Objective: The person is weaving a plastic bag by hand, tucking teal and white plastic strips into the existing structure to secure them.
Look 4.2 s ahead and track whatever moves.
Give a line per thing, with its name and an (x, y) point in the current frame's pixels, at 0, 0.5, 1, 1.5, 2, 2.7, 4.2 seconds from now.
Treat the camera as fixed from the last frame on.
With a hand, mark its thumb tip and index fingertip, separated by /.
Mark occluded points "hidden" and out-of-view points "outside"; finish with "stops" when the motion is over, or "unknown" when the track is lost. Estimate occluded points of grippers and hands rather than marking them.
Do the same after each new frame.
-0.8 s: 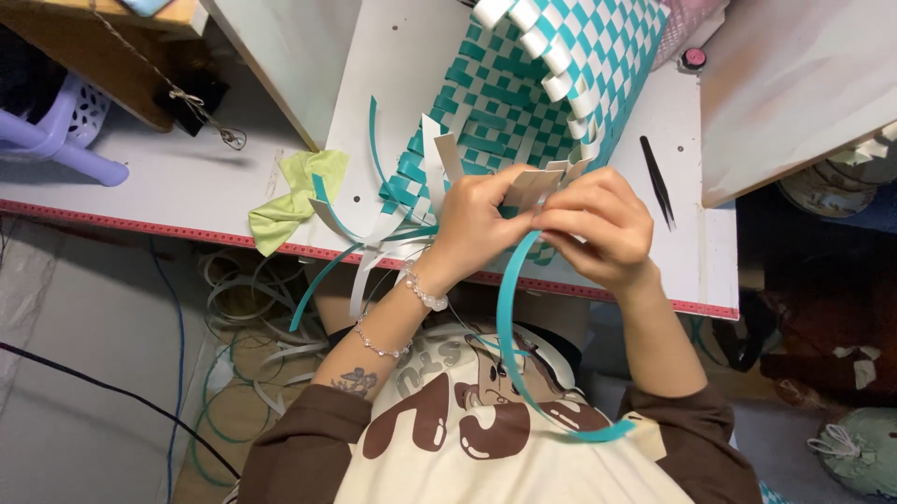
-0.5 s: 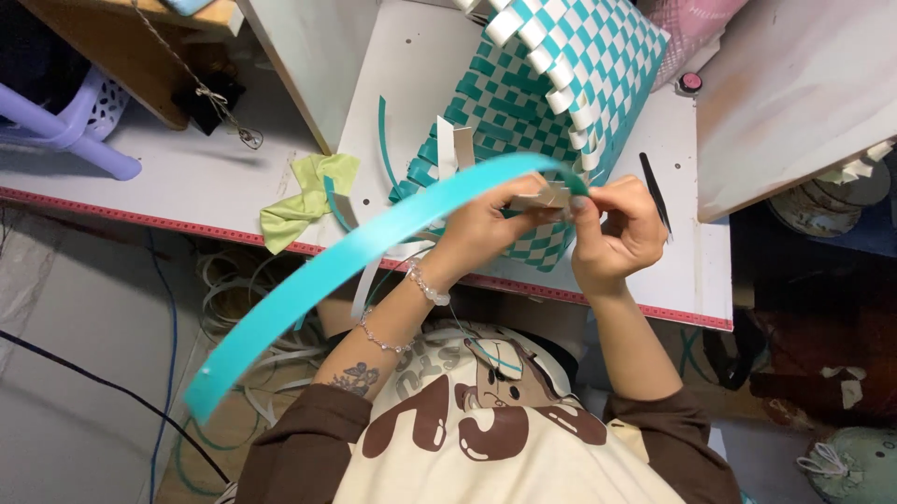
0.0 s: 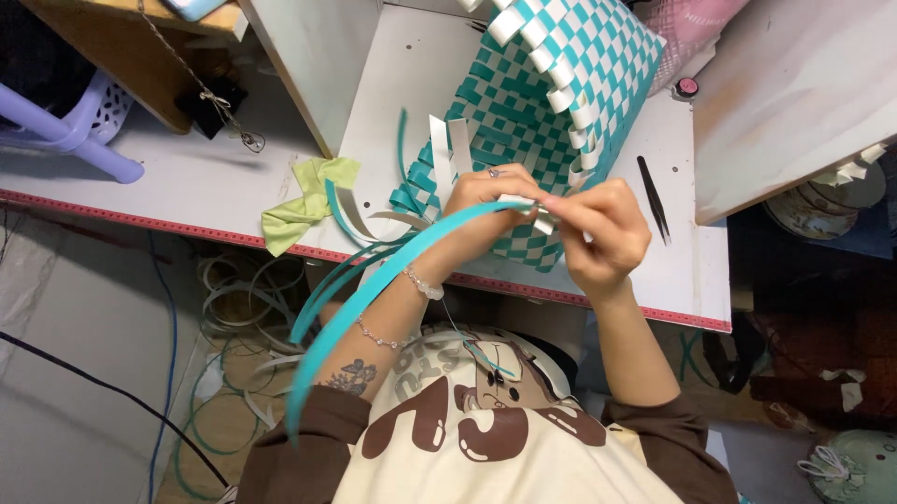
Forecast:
teal and white woven bag: (540, 123) (543, 127) (545, 130) (542, 132) (543, 129) (556, 127) (554, 145)
long teal plastic strip: (371, 287) (417, 284) (403, 287) (446, 315) (378, 229) (284, 178) (339, 178)
left hand: (544, 207)/(550, 208) (543, 208)/(545, 207) (541, 218)/(525, 212) (513, 229)/(517, 233) (515, 214)/(521, 209) (536, 221)/(535, 170) (527, 226)/(533, 216)
right hand: (561, 196)/(544, 201) (557, 199)/(545, 200) (528, 209)/(546, 177) (542, 191)/(540, 197) (521, 217)/(529, 188) (558, 183)/(555, 188) (618, 236)/(659, 127)

